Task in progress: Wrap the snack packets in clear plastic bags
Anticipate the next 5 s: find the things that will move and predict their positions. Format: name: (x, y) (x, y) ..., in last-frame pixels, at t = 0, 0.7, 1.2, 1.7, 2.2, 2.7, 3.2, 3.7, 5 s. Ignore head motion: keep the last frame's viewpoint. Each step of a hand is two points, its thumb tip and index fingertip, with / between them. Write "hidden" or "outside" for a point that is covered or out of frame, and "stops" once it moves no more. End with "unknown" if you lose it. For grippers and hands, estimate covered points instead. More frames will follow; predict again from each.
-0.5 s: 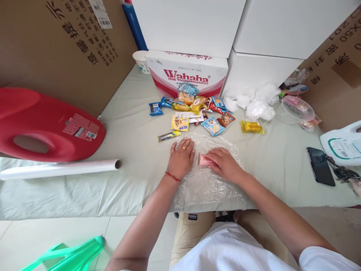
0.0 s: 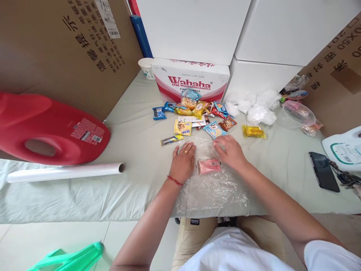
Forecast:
yellow snack packet with dark stripe: (183, 127) (183, 127) (209, 143) (208, 166) stops
clear plastic wrap sheet: (212, 179) (212, 179) (212, 179) (212, 179) (212, 179) (212, 179) (215, 173) (217, 171) (212, 158)
left hand: (192, 155)/(198, 147) (194, 154)/(197, 147) (194, 153)/(197, 147) (194, 154)/(197, 147) (191, 155)/(196, 146) (192, 152)/(195, 147) (191, 151)/(193, 146) (189, 156)/(196, 153) (195, 166)/(193, 157)
right hand: (214, 144)/(210, 142) (189, 125)/(190, 119) (211, 145)/(211, 143) (205, 178)/(205, 161) (207, 170)/(202, 154) (204, 171)/(199, 156) (224, 211)/(222, 196) (200, 214)/(205, 193) (201, 151)/(197, 153)

